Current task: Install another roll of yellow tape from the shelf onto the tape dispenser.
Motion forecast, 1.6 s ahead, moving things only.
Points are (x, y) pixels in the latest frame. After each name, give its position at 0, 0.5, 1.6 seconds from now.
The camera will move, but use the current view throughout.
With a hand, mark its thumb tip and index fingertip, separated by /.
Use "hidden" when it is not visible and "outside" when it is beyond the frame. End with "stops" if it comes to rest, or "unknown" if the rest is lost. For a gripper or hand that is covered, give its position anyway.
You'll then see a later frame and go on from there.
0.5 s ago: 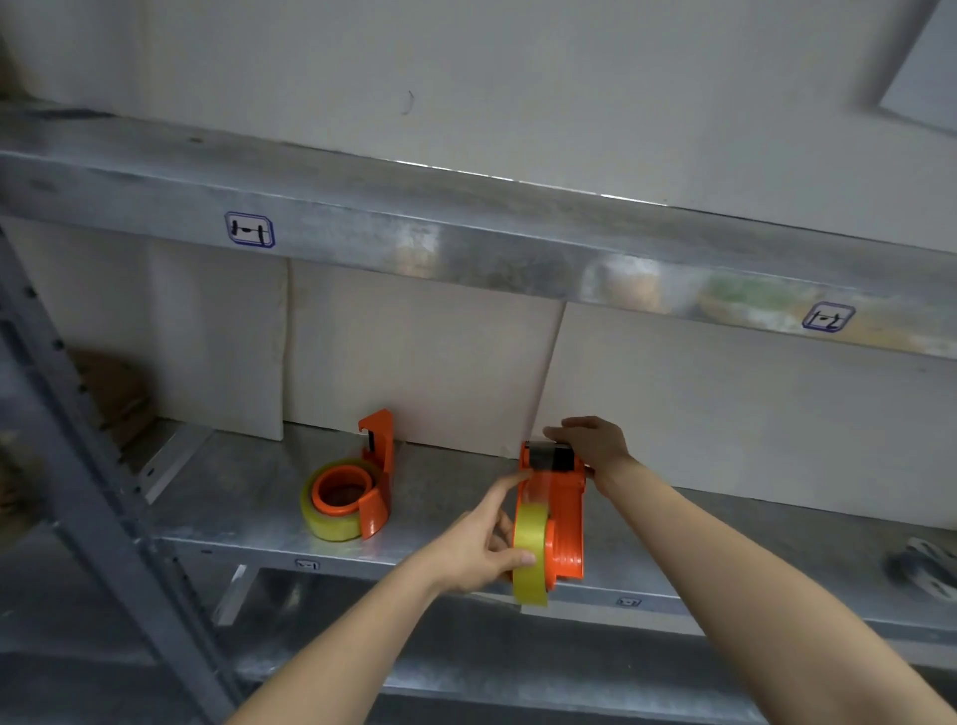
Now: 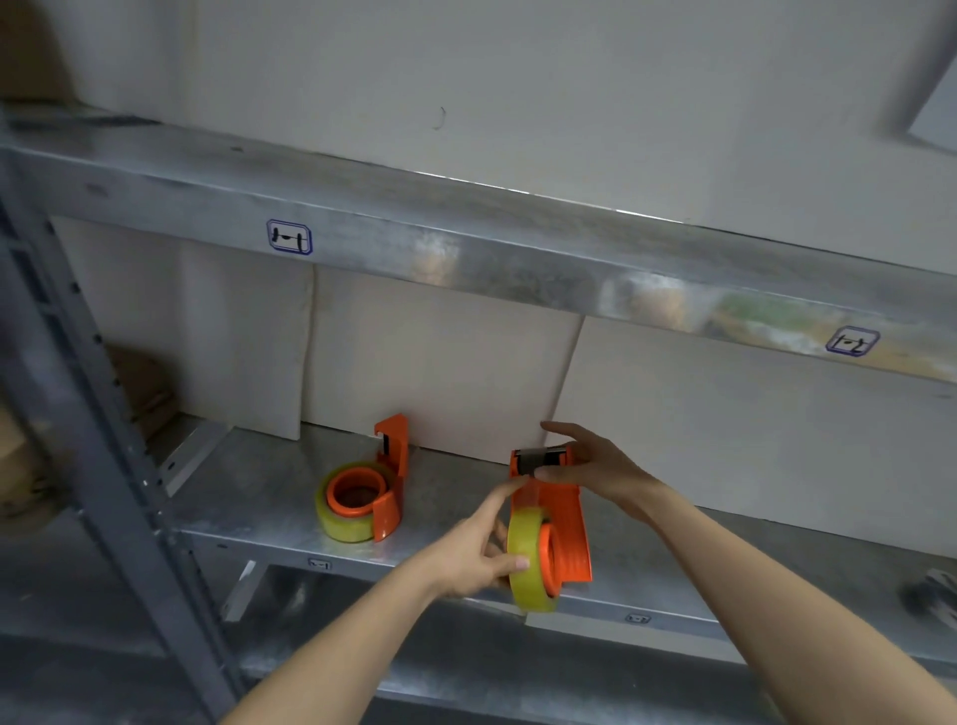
left hand: (530, 559)/(528, 476) (516, 544)/(507, 468) (544, 582)/(512, 507)
right hand: (535, 473)/(538, 426) (540, 528)/(536, 430) (522, 578)/(597, 480)

